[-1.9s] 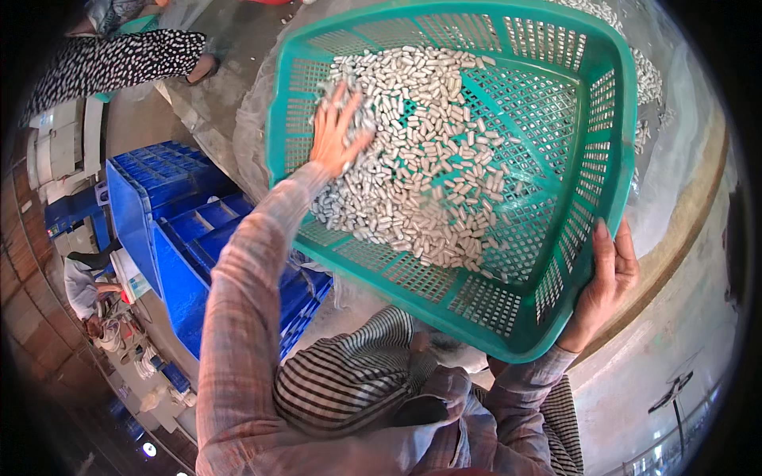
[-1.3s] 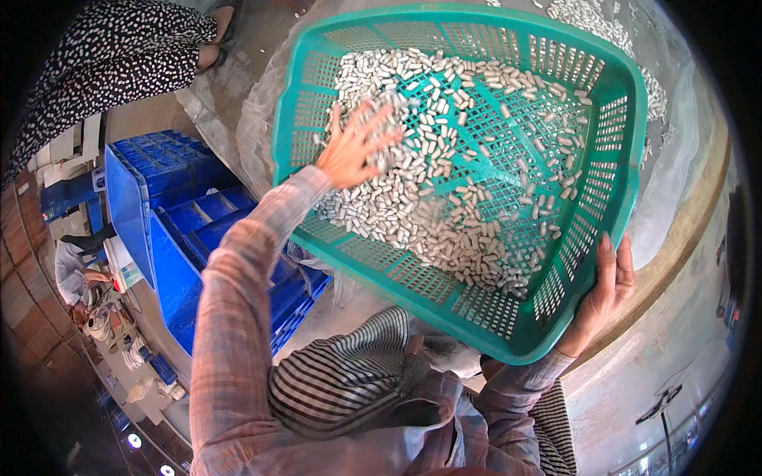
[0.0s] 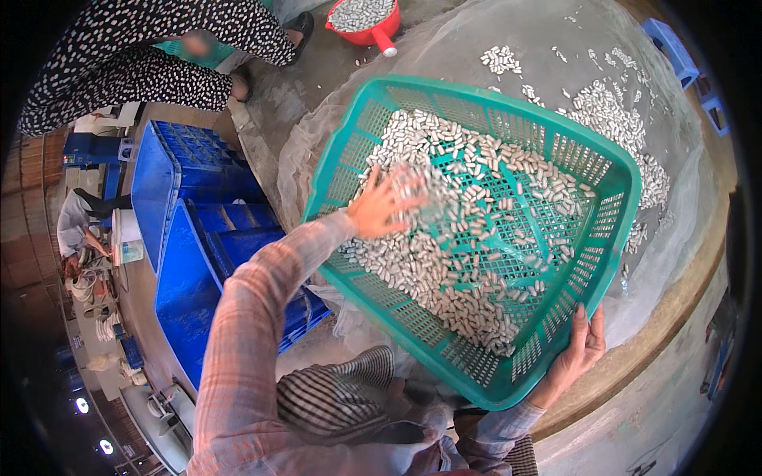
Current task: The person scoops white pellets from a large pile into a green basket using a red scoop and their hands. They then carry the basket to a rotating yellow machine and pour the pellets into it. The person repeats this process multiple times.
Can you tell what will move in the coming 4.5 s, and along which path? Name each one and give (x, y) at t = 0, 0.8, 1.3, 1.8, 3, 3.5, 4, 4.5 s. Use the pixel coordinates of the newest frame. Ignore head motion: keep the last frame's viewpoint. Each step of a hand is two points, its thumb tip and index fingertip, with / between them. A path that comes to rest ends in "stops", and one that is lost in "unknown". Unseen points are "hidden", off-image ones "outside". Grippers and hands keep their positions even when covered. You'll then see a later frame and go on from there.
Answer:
green plastic basket: (476, 232) (471, 241) (464, 237) (457, 245) (472, 228) (472, 233) (475, 240) (477, 246)
left hand: (412, 228)/(427, 199) (490, 213)/(499, 171) (343, 192)/(332, 163) (328, 198)/(316, 163) (496, 315)/(528, 283) (521, 243)/(537, 202) (486, 208)/(501, 173) (413, 225)/(430, 202)

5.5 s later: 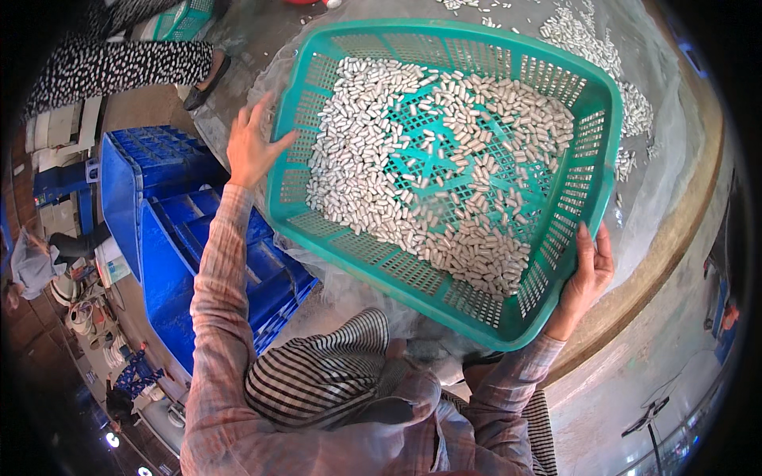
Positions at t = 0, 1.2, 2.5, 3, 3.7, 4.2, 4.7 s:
green plastic basket: (443, 176) (460, 173) (483, 186) (463, 180) (438, 183) (454, 184) (466, 186)
left hand: (294, 141)/(278, 108) (435, 248)/(465, 225) (404, 214)/(427, 189) (495, 241)/(514, 214) (281, 119)/(267, 87) (473, 105)/(443, 72) (404, 166)/(409, 133)
right hand: (580, 224)/(588, 208) (582, 227)/(594, 211) (550, 243)/(577, 215) (551, 239)/(581, 210) (559, 250)/(579, 228) (543, 236)/(573, 212) (553, 241)/(582, 215)

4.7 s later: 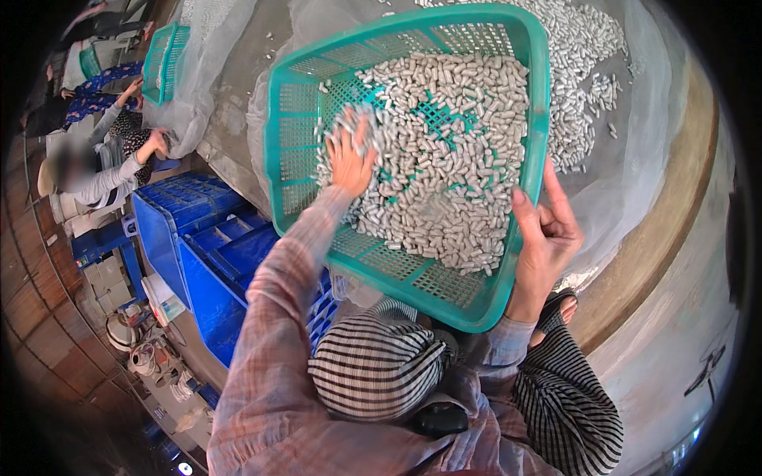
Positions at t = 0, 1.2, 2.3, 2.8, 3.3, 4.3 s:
green plastic basket: (411, 161) (419, 157) (421, 156) (381, 155) (333, 171) (334, 164)
left hand: (390, 157)/(385, 126) (393, 160)/(387, 127) (330, 146)/(307, 109) (238, 177)/(214, 149) (225, 155)/(216, 142) outside
right hand: (515, 191)/(545, 157) (524, 184)/(553, 151) (532, 186)/(551, 165) (526, 192)/(529, 184) (428, 159)/(447, 167) (383, 63)/(372, 37)

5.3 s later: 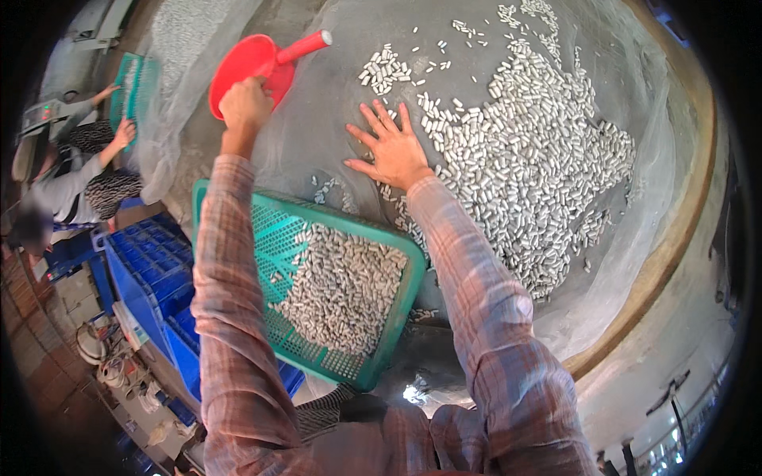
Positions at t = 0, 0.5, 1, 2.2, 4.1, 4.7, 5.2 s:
red plastic scoop: (252, 76) (346, 97) (382, 203) (233, 135) stops
translucent white mesh sheet: (476, 167) (476, 167) (476, 206) (464, 168) (497, 208) (534, 280) (493, 248)
left hand: (264, 89)/(262, 79) (329, 152)/(311, 135) (359, 238)/(337, 211) (325, 32)/(289, 15) (423, 67)/(415, 52) unknown
right hand: (346, 165)/(351, 126) (627, 182)/(668, 190) (677, 141)/(668, 109) (585, 92)/(602, 75) (623, 112)/(632, 108) unknown

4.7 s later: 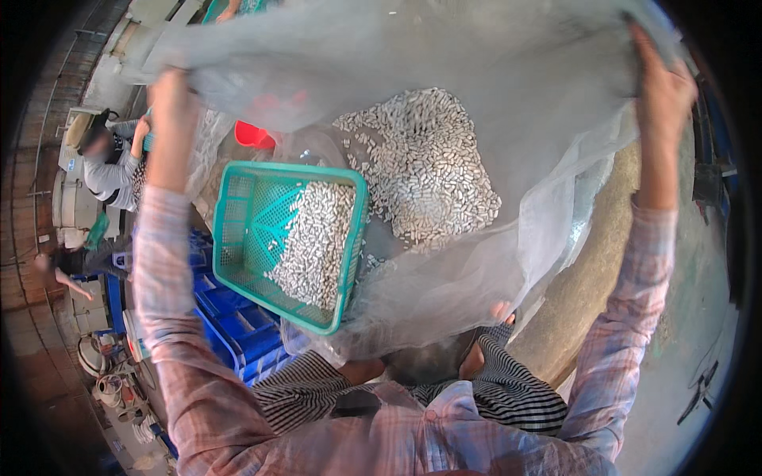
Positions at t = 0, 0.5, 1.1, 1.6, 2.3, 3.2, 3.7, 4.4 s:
green plastic basket: (289, 242) (289, 242) (289, 242) (289, 242) (318, 227) (326, 232) (347, 209) (432, 221)
translucent white mesh sheet: (429, 161) (426, 185) (401, 188) (388, 157) (388, 157) (388, 157) (388, 157) (311, 143)
left hand: (179, 56)/(182, 44) (265, 2)/outside (309, 288)/(266, 259) (304, 243)/(280, 224) (358, 267)/(366, 240) (245, 273)/(229, 260) (275, 241)/(263, 226) (284, 201)/(277, 198)

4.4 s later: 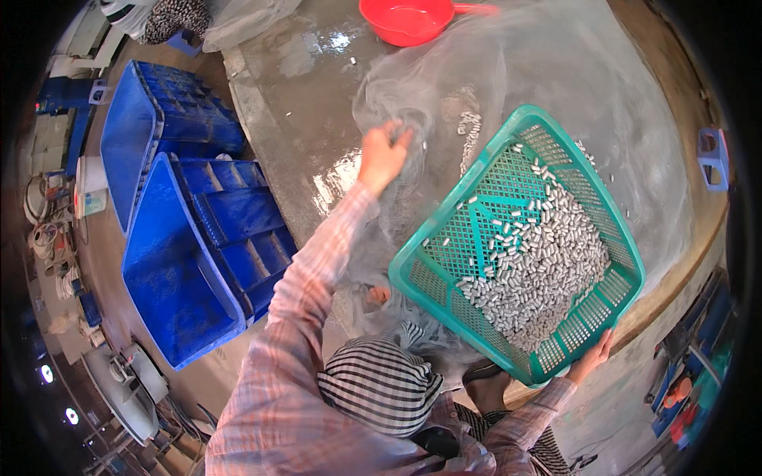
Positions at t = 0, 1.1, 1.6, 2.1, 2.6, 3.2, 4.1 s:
green plastic basket: (524, 248) (519, 254) (526, 266) (561, 262) (570, 262) (575, 262) (555, 253)
translucent white mesh sheet: (500, 107) (640, 283) stops
left hand: (413, 139)/(394, 123) (374, 177)/(367, 155) (509, 206)/(512, 165) (470, 186)/(482, 155) (460, 264)/(484, 248) (530, 244)/(553, 235) (462, 133)/(453, 116)
right hand: (608, 333)/(609, 326) (609, 336)/(613, 321) (604, 295)/(624, 277) (589, 296)/(611, 280) (595, 301)/(614, 287) stops

